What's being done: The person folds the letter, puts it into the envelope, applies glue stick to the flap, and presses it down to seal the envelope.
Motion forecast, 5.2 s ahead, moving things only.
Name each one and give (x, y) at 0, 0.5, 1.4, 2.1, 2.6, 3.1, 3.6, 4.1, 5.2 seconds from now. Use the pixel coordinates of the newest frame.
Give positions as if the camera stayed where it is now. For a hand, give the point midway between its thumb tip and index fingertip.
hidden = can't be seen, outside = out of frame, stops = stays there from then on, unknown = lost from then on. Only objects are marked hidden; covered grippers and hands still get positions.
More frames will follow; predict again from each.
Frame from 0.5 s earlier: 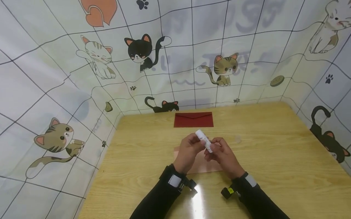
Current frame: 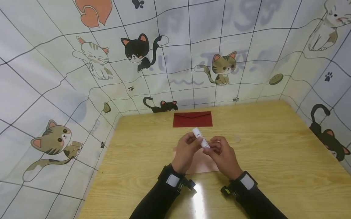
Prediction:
white glue stick: (201, 139) (203, 141) (204, 140) (201, 146) (191, 145) (203, 145) (198, 143) (194, 144) (214, 132)
left hand: (204, 137) (205, 138) (206, 138) (182, 151) (182, 152) (182, 152) (183, 153) (182, 154) (188, 145)
right hand: (210, 145) (209, 144) (212, 144) (203, 147) (194, 147) (206, 147) (200, 145) (197, 146) (218, 136)

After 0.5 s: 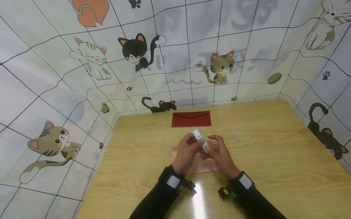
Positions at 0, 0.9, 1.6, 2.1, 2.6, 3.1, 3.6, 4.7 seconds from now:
white glue stick: (201, 141) (202, 140) (200, 146) (190, 145) (201, 144) (197, 143) (193, 144) (212, 132)
left hand: (204, 138) (204, 138) (181, 151) (181, 152) (181, 152) (181, 153) (181, 154) (187, 145)
right hand: (208, 143) (210, 143) (202, 147) (193, 146) (204, 147) (199, 145) (196, 146) (217, 136)

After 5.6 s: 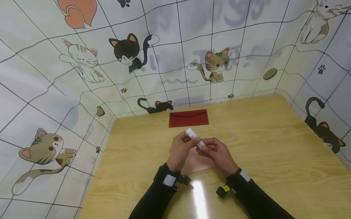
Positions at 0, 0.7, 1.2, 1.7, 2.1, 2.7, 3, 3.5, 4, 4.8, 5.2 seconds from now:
white glue stick: (195, 139) (199, 140) (197, 138) (199, 140) (199, 140) (199, 138) (226, 136) (231, 139) stops
left hand: (201, 137) (203, 137) (201, 137) (202, 137) (203, 137) (200, 139) (188, 140) (187, 149) (189, 148) (185, 158) (182, 160)
right hand: (203, 145) (206, 143) (203, 145) (206, 143) (205, 144) (205, 144) (231, 142) (239, 146) (203, 149) (202, 153) (209, 152)

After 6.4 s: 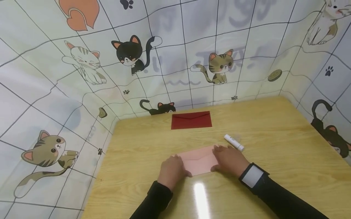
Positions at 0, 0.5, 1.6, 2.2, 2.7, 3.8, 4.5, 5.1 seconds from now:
pink envelope: (199, 161) (194, 146) stops
white glue stick: (234, 143) (234, 143) (233, 142) (202, 147) (199, 146) (204, 146) (204, 148) (206, 148)
clear glue stick cap: (237, 137) (237, 137) (237, 137) (237, 137) (237, 137) (212, 138) (209, 144) hidden
left hand: (187, 169) (184, 151) (188, 141) (205, 144) (203, 143) (210, 145) (210, 148) (212, 149)
right hand: (214, 159) (210, 147) (240, 148) (208, 156) (215, 148) (212, 140) (209, 145) (214, 143)

